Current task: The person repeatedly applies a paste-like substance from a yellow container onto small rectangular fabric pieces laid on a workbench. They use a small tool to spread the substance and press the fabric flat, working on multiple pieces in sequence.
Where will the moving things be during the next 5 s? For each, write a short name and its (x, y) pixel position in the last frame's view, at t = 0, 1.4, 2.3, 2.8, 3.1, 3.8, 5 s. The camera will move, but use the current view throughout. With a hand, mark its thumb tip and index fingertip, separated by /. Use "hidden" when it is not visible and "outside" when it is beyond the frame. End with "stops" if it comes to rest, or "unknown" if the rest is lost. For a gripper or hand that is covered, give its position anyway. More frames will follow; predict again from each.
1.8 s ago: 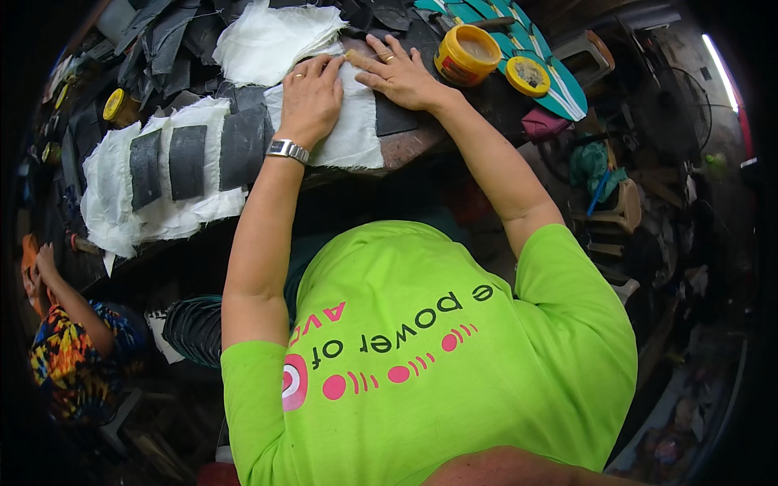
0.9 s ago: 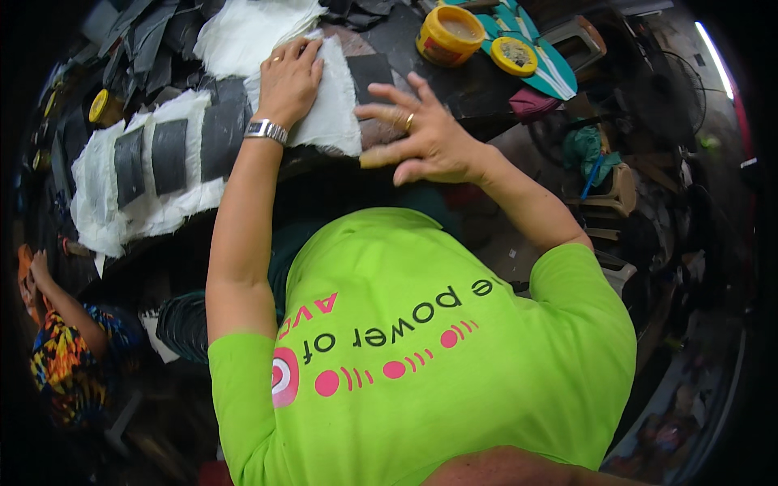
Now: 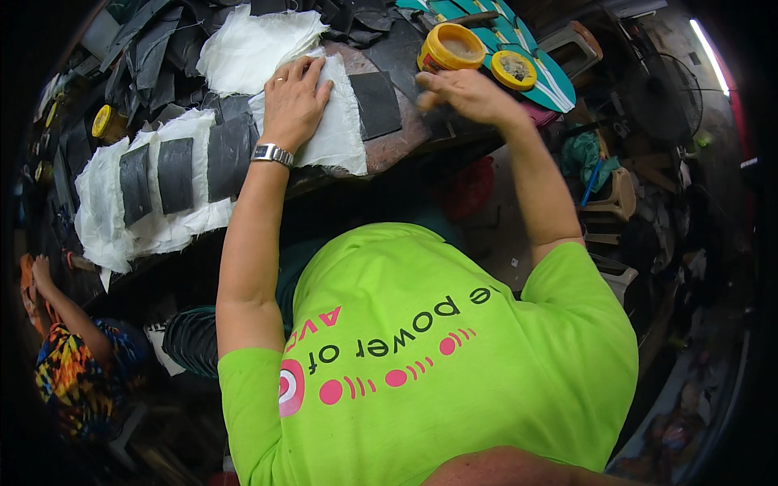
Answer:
white fabric piece with black rectangular tab: (336, 115) (338, 115) (337, 114) (337, 114) (336, 112) (336, 110) (178, 162)
left hand: (328, 84)/(321, 57) (328, 85)/(318, 59) (327, 85)/(319, 59) (327, 85)/(319, 58) (326, 84)/(318, 58) (325, 83)/(319, 57) (143, 155)/(155, 131)
right hand: (422, 90)/(399, 77) (385, 110)/(366, 85) (358, 114)/(366, 72) (388, 117)/(381, 81) (409, 142)/(391, 108) (373, 106)/(374, 73) (301, 97)/outside

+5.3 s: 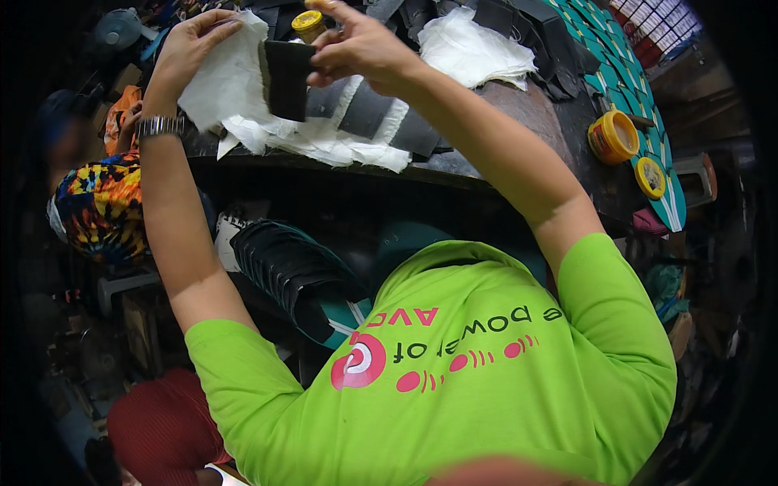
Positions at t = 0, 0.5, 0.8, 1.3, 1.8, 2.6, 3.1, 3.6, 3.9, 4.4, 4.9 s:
white fabric piece with black rectangular tab: (247, 75) (279, 61) (295, 53) stops
white fabric piece with black rectangular tab: hidden hidden hidden (480, 39) (470, 34) (399, 4) (498, 132) (504, 135) (505, 138) (495, 144) (494, 145)
left hand: (235, 28)/(237, 21) (279, 26)/(277, 13) (301, 4)/outside (491, 134)/(498, 114) (505, 63)/(495, 34) outside (536, 181)/(536, 152) (525, 192)/(537, 136) (526, 173)/(532, 120) (511, 165)/(512, 97) (510, 165)/(512, 96)
right hand: (317, 63)/(312, 9) (382, 49)/outside (504, 26)/outside (508, 9)/outside (516, 31)/(543, 4) (498, 21)/outside (584, 64)/(603, 50) (610, 116)/(620, 129) (616, 136)/(622, 161) (522, 129)/(520, 107) (523, 139)/(514, 117)

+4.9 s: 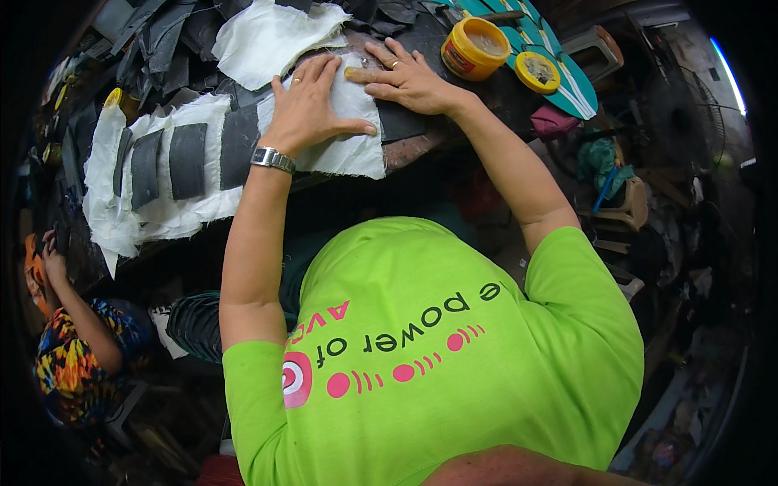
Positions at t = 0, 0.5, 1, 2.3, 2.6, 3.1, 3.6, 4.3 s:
left hand: (364, 130)/(338, 56) (339, 67)/(331, 56) (338, 56)/(330, 51) (339, 61)/(333, 48) (339, 60)/(337, 48) (352, 67)/(342, 47) stops
right hand: (367, 96)/(351, 76) (381, 119)/(359, 105) (381, 139)/(360, 121) (484, 50)/(509, 71) (401, 94)/(384, 49) (391, 97)/(381, 68) (405, 152)/(379, 128) (416, 122)/(395, 98)

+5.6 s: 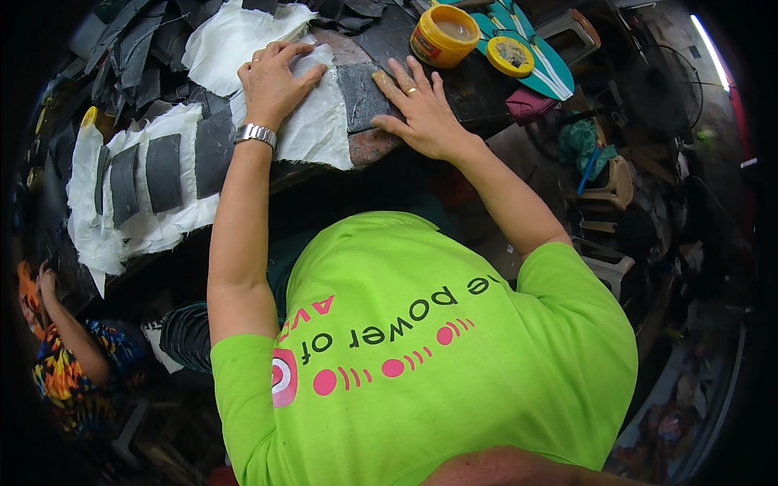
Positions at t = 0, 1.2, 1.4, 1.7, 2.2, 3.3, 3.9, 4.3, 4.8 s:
white fabric piece with black rectangular tab: (319, 107) (273, 147) (156, 200) (66, 232) (88, 156) (74, 171) stops
flat reddish-brown stone slab: (368, 140) (368, 140) (368, 140) (368, 140) (368, 140) (323, 108) (324, 96) (316, 101) (316, 101)
left hand: (321, 69)/(308, 49) (244, 117)/(245, 78) (110, 183)/(97, 154) unknown
right hand: (374, 123)/(375, 77) (360, 102)/(319, 20) (243, 124)/(183, 57) (92, 198)/(59, 167) (145, 151)/(125, 94) (307, 80)/(314, 34) (339, 130)/(336, 66) (347, 119)/(350, 57) (348, 120)/(345, 61)

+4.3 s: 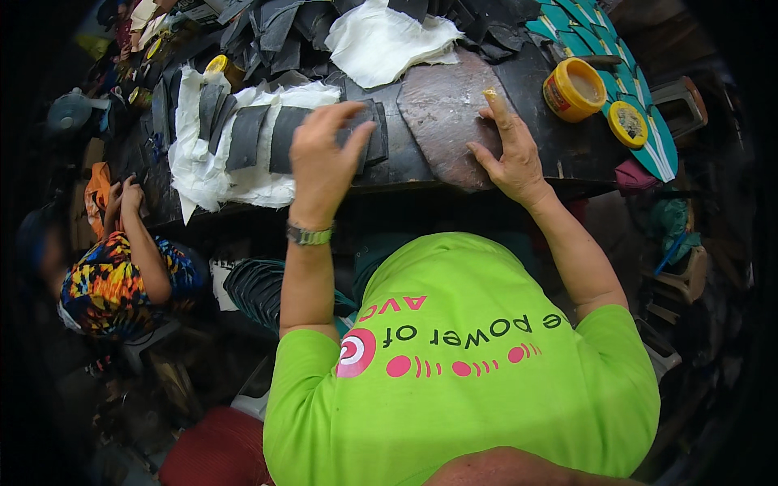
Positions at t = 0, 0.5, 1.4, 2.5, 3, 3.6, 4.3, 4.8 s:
white fabric piece with black rectangular tab: (346, 131) (340, 136) (321, 124) (346, 137) stops
white fabric piece with black rectangular tab: (282, 139) (282, 139) (282, 139) (282, 139) (280, 132) (251, 130) (293, 134) (293, 134)
left hand: (373, 127)/(363, 108) (349, 175)/(347, 138) (318, 159)/(303, 128) (318, 163)/(300, 124) (293, 148)/(277, 119) (222, 128)/(212, 114) (244, 116)/(243, 102) (355, 138)/(370, 139)
right hand: (474, 146)/(491, 90) (475, 146)/(486, 93) (473, 148)/(483, 94) (466, 157)/(480, 99) (467, 156)/(478, 100) (465, 156)/(479, 97) (466, 159)/(481, 97) (467, 158)/(486, 96)

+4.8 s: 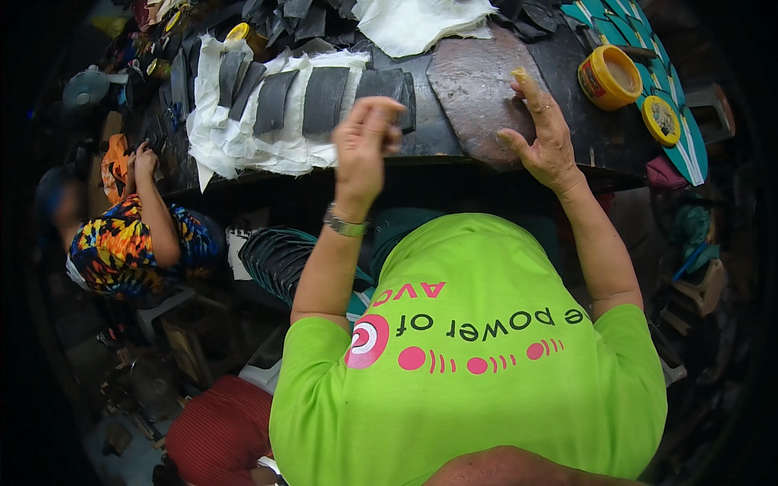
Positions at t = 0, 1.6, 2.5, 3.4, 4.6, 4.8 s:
white fabric piece with black rectangular tab: (418, 17) (423, 2) (332, 0) (463, 92) (460, 102) (459, 100)
left hand: (381, 105)/(396, 107) outside (275, 33)/(265, 28) (509, 138)/(508, 92) (494, 119)/(484, 51) (493, 120)/(479, 52)
right hand: (497, 134)/(520, 71) (530, 63)/(557, 37) (475, 138)/(469, 82) (616, 63)/(628, 70) (528, 86)/(510, 78) (514, 96)/(499, 79)

